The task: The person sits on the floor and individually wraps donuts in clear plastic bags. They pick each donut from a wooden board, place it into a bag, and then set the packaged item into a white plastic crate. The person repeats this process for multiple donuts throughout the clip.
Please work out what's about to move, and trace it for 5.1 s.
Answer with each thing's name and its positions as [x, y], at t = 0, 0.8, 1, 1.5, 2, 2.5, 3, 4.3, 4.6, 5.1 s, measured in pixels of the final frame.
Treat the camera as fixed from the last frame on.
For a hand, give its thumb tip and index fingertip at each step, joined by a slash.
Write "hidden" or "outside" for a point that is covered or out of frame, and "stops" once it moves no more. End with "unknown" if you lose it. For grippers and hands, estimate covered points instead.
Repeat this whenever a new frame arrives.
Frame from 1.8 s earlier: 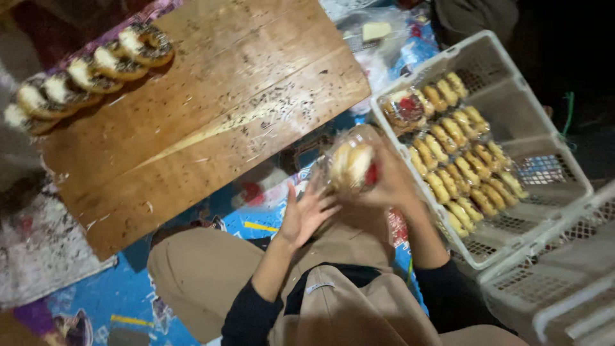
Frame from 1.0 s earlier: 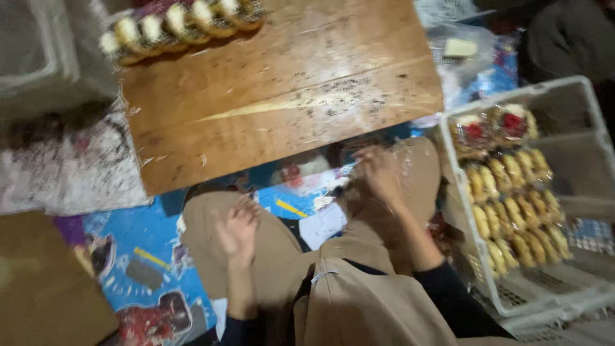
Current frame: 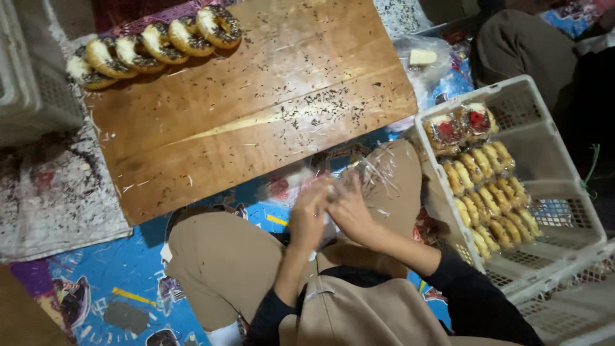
sprinkled donut: [219, 27] [225, 25] [273, 80] [283, 104] [276, 199] [251, 201] [315, 246] [228, 266] [237, 233] [234, 205]
clear plastic bag with red logo: [332, 187] [196, 246] [195, 251] [223, 220] [249, 196] [248, 198] [314, 241] [229, 267] [237, 233] [234, 206]
left hand: [328, 201]/[331, 194] [168, 260]/[168, 241] [164, 261]/[163, 241] [187, 227]/[193, 208] [224, 202]/[222, 179] [256, 201]/[244, 170] [298, 224]/[291, 220] [209, 269]/[206, 271] [212, 234]/[210, 238] [223, 210]/[220, 220]
right hand: [337, 191]/[322, 181] [218, 40]/outside [290, 90]/[290, 33] [290, 127]/[303, 65] [278, 214]/[301, 153] [294, 204]/[307, 154] [318, 214]/[301, 189] [298, 229]/[290, 217] [253, 208]/[256, 215] [275, 172]/[275, 158]

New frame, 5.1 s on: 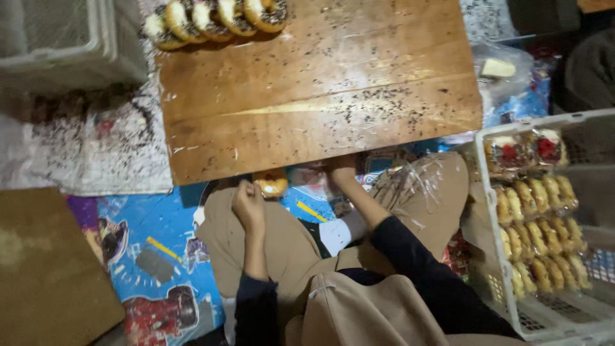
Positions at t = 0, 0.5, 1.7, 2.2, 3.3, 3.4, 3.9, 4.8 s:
sprinkled donut: [265, 12] [265, 12] [265, 12] [265, 12] [326, 97] [325, 99] [289, 188] [340, 242]
clear plastic bag with red logo: hidden hidden [329, 172] [365, 142] [251, 186] [246, 179] [275, 177] [340, 230]
left hand: [259, 187]/[254, 195] [312, 190]/[308, 178] [326, 181]/[299, 169] [343, 196]/[322, 160] [221, 189]/[225, 168] [216, 184]/[225, 163] [260, 186]/[256, 155] [326, 204]/[322, 193]
right hand: [315, 160]/[318, 145] [310, 155]/[316, 147] [330, 167]/[326, 163] [346, 181]/[344, 146] [326, 124]/[348, 61] [324, 120]/[341, 58] [296, 206]/[318, 140] [344, 210]/[334, 173]

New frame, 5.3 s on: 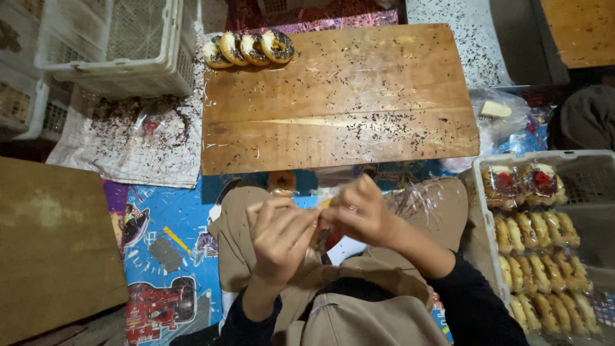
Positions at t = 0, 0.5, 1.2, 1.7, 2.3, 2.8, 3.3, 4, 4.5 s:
sprinkled donut: [327, 227] [279, 191] [282, 192] [278, 189] stops
sprinkled donut: [277, 46] [277, 46] [277, 46] [277, 46] [277, 46] [284, 49] [340, 130] [308, 183] [300, 182]
clear plastic bag with red logo: [327, 227] [280, 192] [282, 193] [277, 189] stops
clear plastic bag with red logo: hidden hidden [333, 202] [330, 201] [323, 182] [251, 194] [269, 187] [283, 180] [296, 179]
left hand: [318, 218]/[315, 210] [256, 167]/[254, 174] [272, 190]/[267, 191] [334, 216]/[332, 210] [307, 191]/[298, 170] [232, 203]/[239, 195] [248, 188]/[256, 180] [281, 183]/[281, 165] [286, 186]/[308, 166]
right hand: [338, 221]/[337, 216] [308, 177]/[304, 170] [335, 186]/[335, 188] [338, 198]/[340, 192] [319, 208]/[324, 166] [278, 64]/[306, 43] [339, 159]/[359, 109] [308, 206]/[336, 151] [320, 201]/[339, 158]

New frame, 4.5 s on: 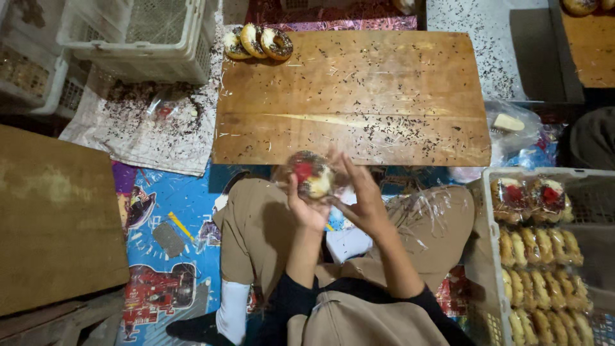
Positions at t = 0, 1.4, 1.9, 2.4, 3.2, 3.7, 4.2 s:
sprinkled donut: [313, 177] [297, 212] [278, 226] [281, 183] stops
clear plastic bag with red logo: [308, 174] [297, 211] [278, 228] [281, 184] stops
clear plastic bag with red logo: hidden hidden hidden hidden [359, 202] [338, 202] [302, 176]
left hand: [297, 181]/[320, 163] [281, 178]/[279, 181] [263, 233]/[258, 243] [277, 188]/[265, 181] [357, 207]/[355, 194] [334, 197]/[330, 197] [285, 178]/[297, 168]
right hand: [331, 198]/[354, 157] [356, 205]/[346, 190] [301, 233]/[305, 240] [336, 174]/[339, 160] [364, 225]/[358, 213] [369, 232]/[364, 213] [315, 222]/[302, 195]

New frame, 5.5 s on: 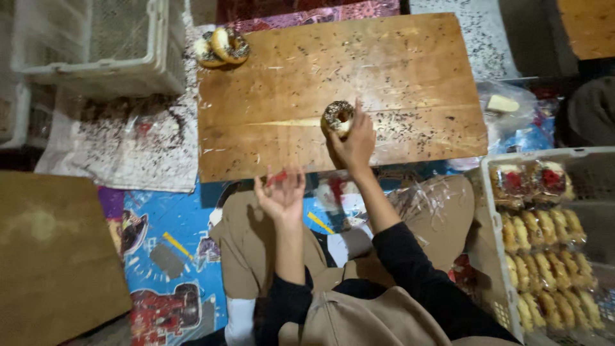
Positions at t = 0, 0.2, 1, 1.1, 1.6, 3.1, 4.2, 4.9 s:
sprinkled donut: [339, 119] [345, 158] [322, 186] [346, 191] [361, 201] [305, 224] [261, 196] [258, 194]
clear plastic bag with red logo: [280, 180] [286, 175] [316, 183] [345, 191] [366, 199] [305, 224] [262, 198] [259, 195]
left hand: [256, 180]/[268, 168] [264, 175]/[277, 166] [318, 191]/[318, 177] [324, 198]/[314, 184] [334, 215]/[332, 207] [288, 214]/[284, 216] [247, 199]/[239, 200] [374, 228]/[355, 198]
right hand: [328, 133]/[364, 100] [345, 175]/[391, 132] [350, 199]/[367, 166] [350, 200]/[366, 168] [359, 212]/[352, 201] [399, 199]/[391, 180] [351, 173]/[356, 167] [357, 198]/[371, 164]

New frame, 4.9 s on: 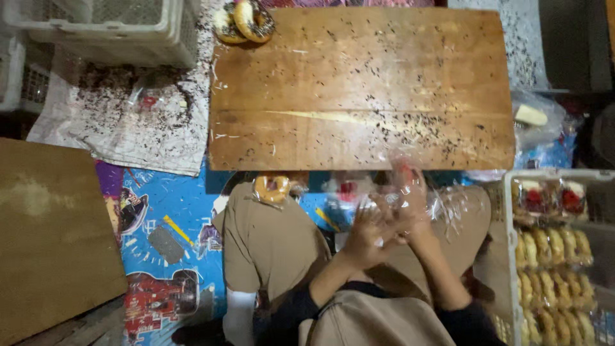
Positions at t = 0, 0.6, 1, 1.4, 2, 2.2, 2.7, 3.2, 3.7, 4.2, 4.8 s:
sprinkled donut: [254, 20] [257, 17] [339, 109] [329, 103] [316, 183] [313, 189] [351, 196] [378, 229] [343, 243] [301, 204] [261, 220]
clear plastic bag with red logo: [404, 183] [231, 214] [236, 192] [267, 168] [307, 176] [306, 184] [348, 194] [376, 227] [342, 242] [300, 202] [262, 222]
left hand: [391, 235]/[374, 202] [208, 226]/[221, 209] [216, 201]/[226, 184] [240, 171]/[256, 159] [287, 182]/[293, 156] [294, 190]/[296, 157] [328, 197]/[311, 176] [366, 242]/[365, 231] [326, 258]/[336, 255] [281, 193]/[280, 191] [243, 227]/[238, 230]
right hand: [374, 200]/[393, 166] [242, 22]/outside [364, 128]/[375, 72] [321, 123]/[353, 78] [324, 205]/[352, 147] [322, 209]/[365, 162] [373, 204]/[397, 178] [391, 228]/[384, 215] [394, 195]/[391, 179] [325, 176]/[323, 183] [338, 176]/[344, 157]

